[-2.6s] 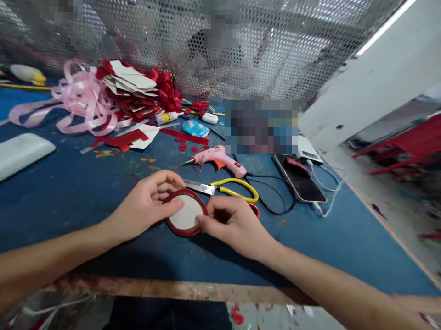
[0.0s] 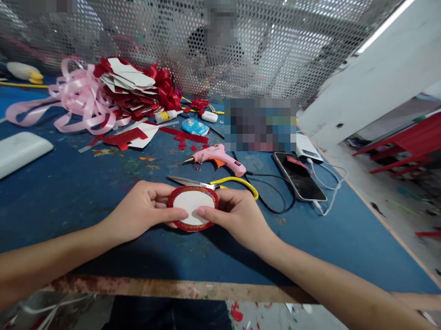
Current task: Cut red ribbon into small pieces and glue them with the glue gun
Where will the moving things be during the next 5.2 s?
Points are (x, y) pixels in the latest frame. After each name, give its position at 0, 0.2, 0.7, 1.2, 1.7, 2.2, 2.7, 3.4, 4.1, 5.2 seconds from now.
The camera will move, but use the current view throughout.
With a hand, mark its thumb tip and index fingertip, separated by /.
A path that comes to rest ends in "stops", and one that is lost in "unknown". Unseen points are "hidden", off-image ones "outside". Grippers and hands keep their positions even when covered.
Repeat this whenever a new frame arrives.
white oval card with red border: (193, 208) (192, 209) (193, 215) (197, 205) (197, 206) (190, 190) (194, 213) (195, 221) (198, 221) (167, 175)
left hand: (191, 213)/(195, 199) (188, 206)/(194, 198) (188, 211)/(189, 213) (178, 179)/(191, 192) (189, 205)/(192, 189) (182, 197)/(181, 179) (189, 214)/(197, 203) (192, 219)/(199, 209) (190, 212)/(197, 211) (164, 169)/(160, 165)
right hand: (195, 211)/(202, 211) (195, 211)/(201, 211) (192, 212)/(198, 217) (198, 205)/(203, 211) (206, 210)/(191, 205) (216, 187)/(209, 179) (205, 198)/(205, 202) (213, 187)/(211, 198) (228, 171)/(232, 184) (215, 219)/(211, 217)

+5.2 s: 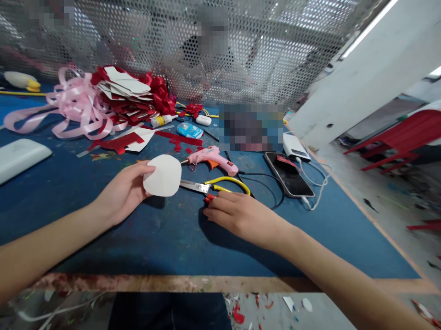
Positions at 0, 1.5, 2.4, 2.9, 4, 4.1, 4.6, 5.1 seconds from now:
white oval card with red border: (163, 175) (165, 181) (167, 185) (168, 186) (167, 190) stops
left hand: (160, 170)/(156, 166) (160, 172)/(161, 172) (166, 176)/(169, 174) (166, 177)/(166, 176) (167, 182)/(165, 182) (169, 183)/(167, 181) (167, 184)/(165, 179) (168, 185)/(167, 177)
right hand: (209, 215)/(206, 215) (205, 215)/(200, 211) (201, 211)/(203, 212) (199, 211)/(201, 212) (339, 328)/outside outside (246, 242)/(241, 237) (230, 229)/(227, 231)

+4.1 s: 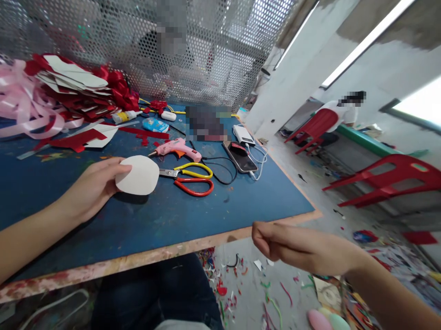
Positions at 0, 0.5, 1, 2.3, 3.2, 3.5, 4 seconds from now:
left hand: (138, 167)/(136, 167) (136, 168)/(135, 166) (137, 169)/(136, 164) (138, 170)/(136, 167) (137, 170)/(135, 165) (137, 170)/(135, 166) (140, 177)/(141, 172)
right hand: (265, 242)/(268, 254) (209, 206)/(207, 206) (196, 199)/(195, 203) (260, 247)/(260, 260) (212, 266)/(236, 267) (174, 314)/(169, 306) (227, 292)/(222, 280)

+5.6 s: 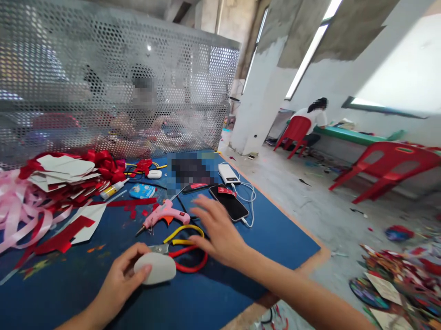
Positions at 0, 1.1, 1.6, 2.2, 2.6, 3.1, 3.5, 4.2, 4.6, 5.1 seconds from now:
white oval card with red border: (155, 269) (147, 270) (148, 269) (148, 274) (154, 291) (155, 261) (159, 261) (157, 265) (158, 274) (158, 277)
small red printed packet: (225, 192) (223, 188) (212, 185) (189, 233) (189, 212) stops
left hand: (149, 259)/(148, 258) (149, 260)/(146, 261) (151, 256)/(149, 259) (150, 260)/(148, 264) (155, 276)/(152, 279) (156, 261)/(158, 253) (136, 263)/(156, 240) (157, 271)/(160, 273) (159, 275)/(164, 271) (159, 278)/(163, 280)
right hand: (187, 240)/(189, 213) (224, 183)/(223, 183) (220, 186)/(215, 184) (194, 233)/(188, 235) (177, 244)/(176, 238) (154, 263)/(167, 269) (172, 251)/(163, 247) (157, 273)/(172, 273) (158, 277)/(167, 279) (160, 286)/(168, 282)

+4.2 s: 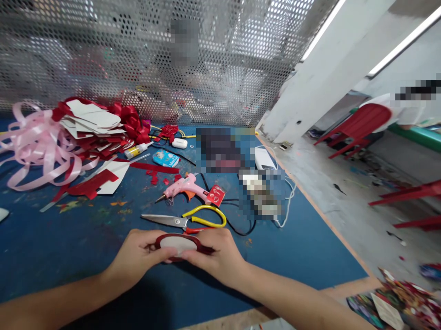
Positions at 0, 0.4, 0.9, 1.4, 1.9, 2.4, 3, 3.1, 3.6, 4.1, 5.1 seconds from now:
white oval card with red border: (178, 244) (178, 253) (178, 256) (187, 246) (183, 250) (185, 249) (187, 263) (187, 258) (178, 265) (182, 264) (179, 268)
left hand: (177, 249)/(179, 250) (179, 253)/(184, 250) (180, 257)/(182, 258) (180, 248)/(182, 228) (178, 248)/(179, 252) (178, 253)/(184, 243) (180, 270)/(182, 263) (178, 262)/(180, 260) (181, 273)/(186, 263) (171, 265)/(183, 263) (166, 262)/(180, 273)
right hand: (180, 256)/(193, 257) (181, 260)/(187, 260) (181, 269)/(188, 263) (204, 232)/(193, 220) (183, 255)/(197, 262) (184, 255)/(188, 252) (183, 268)/(191, 260) (183, 268)/(190, 258) (185, 272)/(188, 274) (191, 258)/(184, 257) (192, 262)/(186, 264)

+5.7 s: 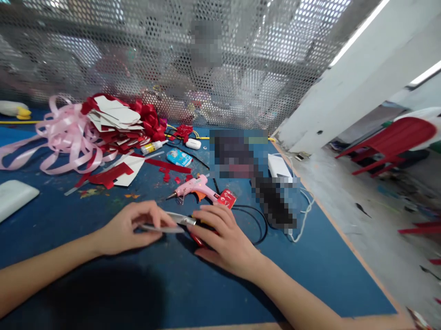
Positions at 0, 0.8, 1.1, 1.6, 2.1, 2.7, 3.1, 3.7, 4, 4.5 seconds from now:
white oval card with red border: (162, 229) (121, 188) (125, 197) (124, 187) (123, 186) (131, 213) stops
notched red card piece: (112, 175) (112, 175) (112, 175) (112, 175) (112, 175) (118, 170) (118, 170) (112, 158) (140, 229) (172, 262)
pink glue gun: (196, 186) (196, 186) (196, 186) (196, 186) (196, 186) (196, 186) (196, 186) (194, 178) (233, 164) (231, 178)
scissors with yellow and red handles: (192, 221) (207, 205) stops
left hand: (160, 231)/(157, 226) (130, 181)/(135, 174) (134, 190)/(141, 185) (130, 181)/(137, 177) (131, 184)/(136, 176) (115, 174)/(113, 177) (110, 179)/(102, 172) (101, 169)/(104, 169) (124, 232)/(124, 231) (160, 264)/(164, 252)
right hand: (196, 251)/(189, 229) (217, 207)/(214, 198) (220, 202)/(217, 200) (219, 201)/(217, 201) (219, 203)/(216, 202) (219, 201)/(217, 201) (215, 186)/(212, 181) (203, 184)/(204, 181) (223, 165)/(230, 166) (221, 189)/(229, 186)

